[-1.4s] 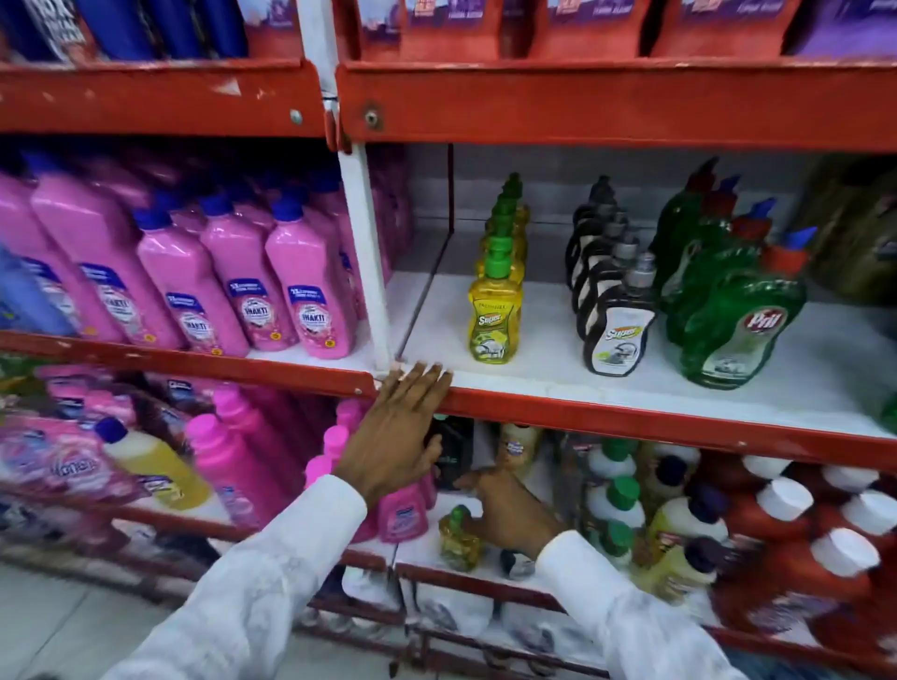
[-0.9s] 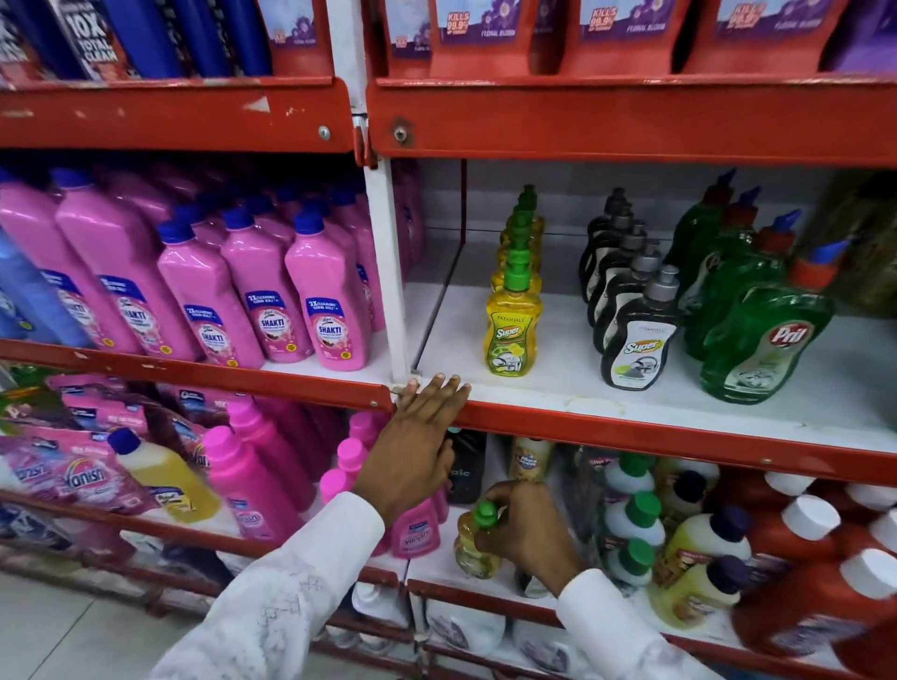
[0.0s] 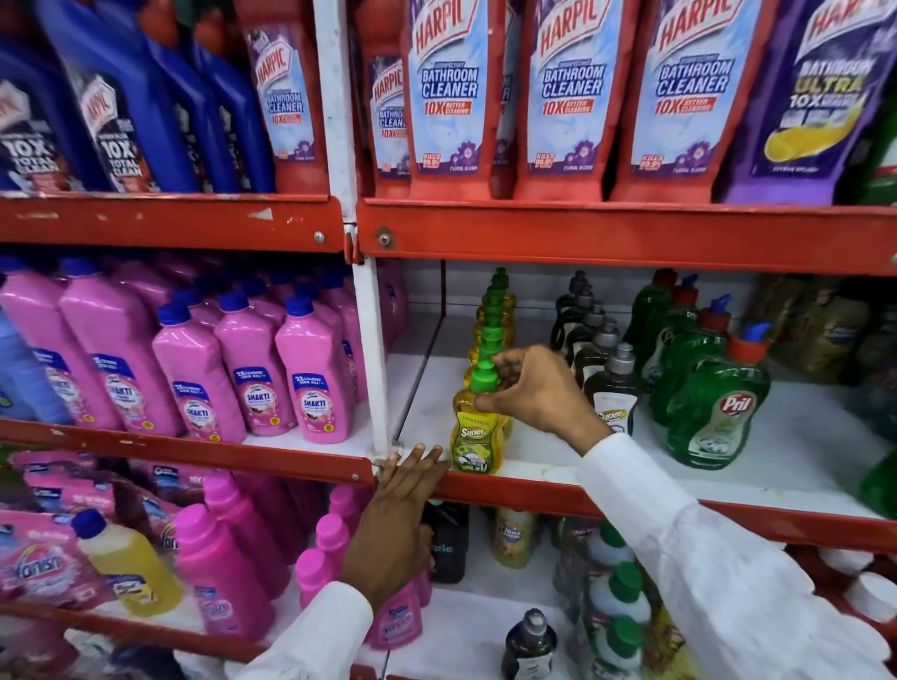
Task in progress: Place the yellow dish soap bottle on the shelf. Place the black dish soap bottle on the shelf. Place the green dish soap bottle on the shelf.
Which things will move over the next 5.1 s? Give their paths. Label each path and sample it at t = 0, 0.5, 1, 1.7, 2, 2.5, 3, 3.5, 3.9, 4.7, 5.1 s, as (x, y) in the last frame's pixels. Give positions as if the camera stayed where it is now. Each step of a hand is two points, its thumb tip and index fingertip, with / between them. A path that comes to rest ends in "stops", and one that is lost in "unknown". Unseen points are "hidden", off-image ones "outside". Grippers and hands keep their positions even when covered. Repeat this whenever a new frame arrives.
black dish soap bottle with grey cap: (530, 651) (530, 651) (534, 655) (652, 478) (629, 440) (619, 439) stops
green Pril dish soap bottle: (883, 484) (883, 484) (883, 484) (883, 484) (883, 484) (883, 484) (883, 484) outside (779, 432) (746, 436) (745, 438)
left hand: (420, 525)/(448, 452) (477, 531)/(488, 475) (517, 531)/(529, 477) (522, 522)/(531, 479) (524, 524)/(533, 482) (608, 542)/(603, 491) (684, 578)/(695, 508) (683, 563)/(694, 497) (677, 552)/(684, 491) (706, 475)/(686, 442) (710, 477)/(696, 446)
right hand: (467, 405)/(484, 372) (553, 472)/(551, 450) (535, 640)/(534, 638) (639, 441)/(660, 411) (615, 398)/(638, 377) (607, 400)/(636, 373) (869, 466)/outside (859, 454)/outside (707, 447)/(773, 434) (765, 482)/(754, 452) (773, 484)/(763, 458)

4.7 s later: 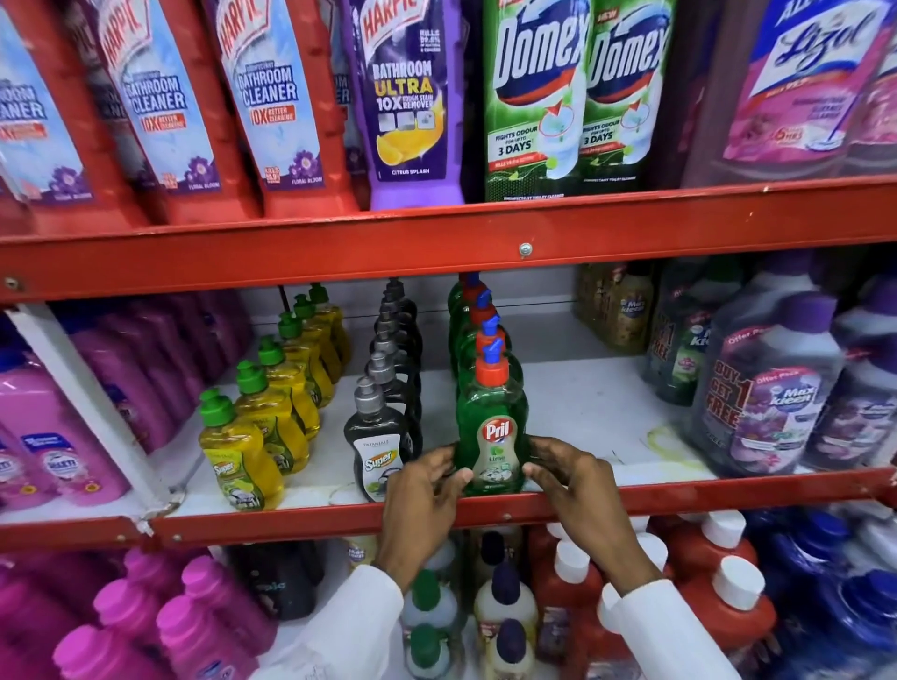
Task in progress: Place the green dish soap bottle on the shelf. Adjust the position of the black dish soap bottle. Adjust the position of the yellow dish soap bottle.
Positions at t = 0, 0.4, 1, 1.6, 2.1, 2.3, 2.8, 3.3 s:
left hand: (469, 472)/(457, 441) (475, 473)/(468, 443) (347, 472)/(331, 437) (370, 485)/(372, 451) (251, 511)/(266, 481) (202, 499)/(181, 453) (228, 495)/(226, 455) (233, 499)/(224, 452)
right hand: (528, 468)/(519, 440) (536, 469)/(528, 444) (430, 491)/(429, 466) (408, 479)/(413, 448) (375, 496)/(371, 481) (283, 510)/(275, 479) (277, 485)/(277, 458) (287, 484)/(286, 455)

